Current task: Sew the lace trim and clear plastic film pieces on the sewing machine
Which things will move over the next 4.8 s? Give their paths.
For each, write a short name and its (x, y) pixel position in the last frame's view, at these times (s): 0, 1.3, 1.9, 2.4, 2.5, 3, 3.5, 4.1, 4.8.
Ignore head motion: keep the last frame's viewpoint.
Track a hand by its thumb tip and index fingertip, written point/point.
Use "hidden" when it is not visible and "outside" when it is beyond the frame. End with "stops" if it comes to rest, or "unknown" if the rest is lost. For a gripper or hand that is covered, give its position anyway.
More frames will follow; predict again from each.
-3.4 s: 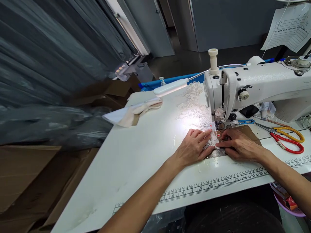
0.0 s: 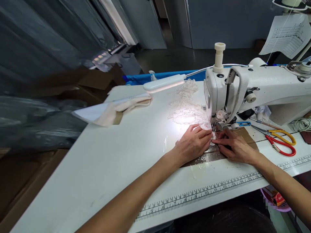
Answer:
blue thread snips: (242, 124) (242, 124) (242, 124) (242, 124) (242, 124) (242, 124) (242, 124) (237, 123) (221, 129)
left hand: (211, 138)/(212, 138) (212, 140)/(213, 139) (210, 132)/(210, 134) (211, 132)/(212, 134) (211, 134)/(213, 136) (213, 137)/(214, 139) (213, 139)/(215, 139) (211, 139)/(215, 140) (215, 133)/(208, 126)
right hand: (219, 145)/(210, 144) (224, 136)/(220, 136) (222, 138)/(216, 135) (219, 144)/(212, 140) (220, 144)/(213, 142) (220, 145)/(212, 141) (222, 138)/(213, 134) (235, 126)/(233, 125) (222, 132)/(225, 134)

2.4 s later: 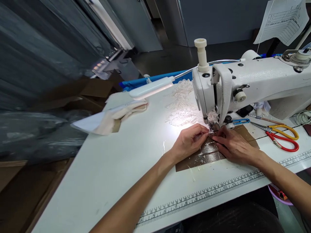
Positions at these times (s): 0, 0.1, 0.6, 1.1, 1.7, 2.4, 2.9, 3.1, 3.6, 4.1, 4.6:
blue thread snips: (240, 122) (240, 122) (240, 122) (240, 122) (235, 121) (219, 129) hidden hidden hidden hidden (245, 125)
left hand: (207, 134)/(209, 135) (208, 135)/(211, 137) (210, 138)/(212, 140) (210, 140)/(213, 140) (208, 140)/(213, 141) (212, 134)/(205, 127) (209, 132)/(204, 121) (208, 131)/(204, 120) (207, 131)/(203, 119) (210, 133)/(207, 122) (209, 141)/(211, 138)
right hand: (217, 144)/(211, 141) (218, 145)/(211, 143) (218, 145)/(210, 142) (220, 138)/(211, 135) (234, 124)/(232, 123) (220, 132)/(223, 134) (212, 129)/(215, 130) (211, 130)/(214, 129) (211, 129)/(211, 126) (210, 130)/(213, 132) (224, 129)/(222, 132)

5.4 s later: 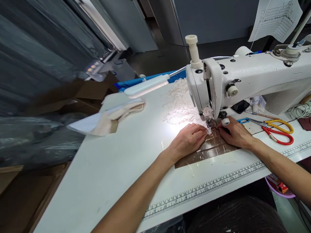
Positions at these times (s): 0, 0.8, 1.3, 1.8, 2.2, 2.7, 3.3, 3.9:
long white lace trim: (181, 110) (181, 111) (180, 110) (180, 109) (179, 109) (180, 109) (172, 115) (169, 122)
blue thread snips: (242, 120) (242, 120) (242, 120) (242, 120) (242, 120) (236, 116) (235, 117) (206, 134)
left hand: (206, 133)/(206, 137) (206, 137)/(206, 138) (205, 138)/(206, 134) (206, 137)/(206, 132) (206, 137)/(207, 129) (209, 135)/(205, 127) (188, 147)/(188, 138) (182, 153)/(185, 149)
right hand: (219, 128)/(216, 129) (216, 137)/(209, 134) (217, 136)/(209, 130) (218, 126)/(217, 131) (218, 124)/(219, 125) (232, 115)/(227, 111) (233, 113)/(233, 119) (207, 136)/(207, 129)

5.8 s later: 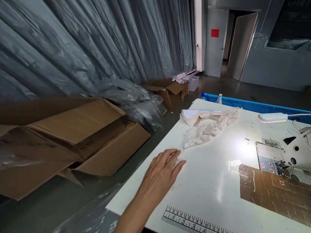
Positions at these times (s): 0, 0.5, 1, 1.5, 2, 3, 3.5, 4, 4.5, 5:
long white lace trim: (211, 129) (217, 140) (240, 160) (231, 158) (225, 159) (237, 153) (234, 154) stops
small white lace piece: hidden hidden outside (232, 224) (223, 222) outside outside outside outside outside
blue thread snips: hidden hidden outside outside outside (264, 183) (246, 189) (243, 187) (240, 186) (303, 207)
left hand: (181, 162)/(182, 152) (200, 186)/(202, 193) outside (227, 169)/(224, 167) (216, 161)/(214, 153) outside outside outside outside outside

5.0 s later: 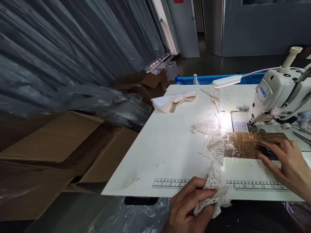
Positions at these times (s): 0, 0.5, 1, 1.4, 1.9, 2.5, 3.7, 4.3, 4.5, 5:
small white lace piece: (215, 191) (263, 170) (276, 161) outside outside (285, 232) outside outside outside outside
blue thread snips: (266, 151) (280, 152) stops
left hand: (208, 198)/(218, 194) (241, 174)/(255, 165) (264, 169)/(262, 143) (307, 220)/(297, 212) outside outside (292, 228)/(283, 224) outside/(285, 228) outside/(285, 226) (297, 230)/(284, 223)
right hand: (259, 161)/(257, 148) (269, 160)/(269, 170) (290, 153)/(286, 162) outside/(307, 214) outside/(301, 223) outside/(288, 228) (293, 223)/(287, 217) (294, 227)/(291, 230) (293, 225)/(292, 230) (290, 221)/(285, 217)

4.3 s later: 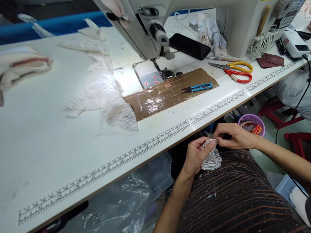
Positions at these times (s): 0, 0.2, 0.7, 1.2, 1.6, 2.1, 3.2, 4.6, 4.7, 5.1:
left hand: (219, 142)/(216, 144) (217, 141)/(215, 143) (217, 140)/(214, 141) (218, 141)/(215, 143) (219, 143)/(217, 142) (219, 147)/(216, 147) (212, 143)/(209, 140) (212, 140)/(210, 141) stops
right hand: (216, 140)/(216, 143) (215, 139)/(216, 142) (214, 137)/(212, 137) (216, 141)/(216, 142) (216, 140)/(218, 141) (213, 144)/(218, 144) (211, 147)/(213, 147) (210, 146)/(214, 144) (211, 145)/(214, 144) (212, 140)/(208, 137)

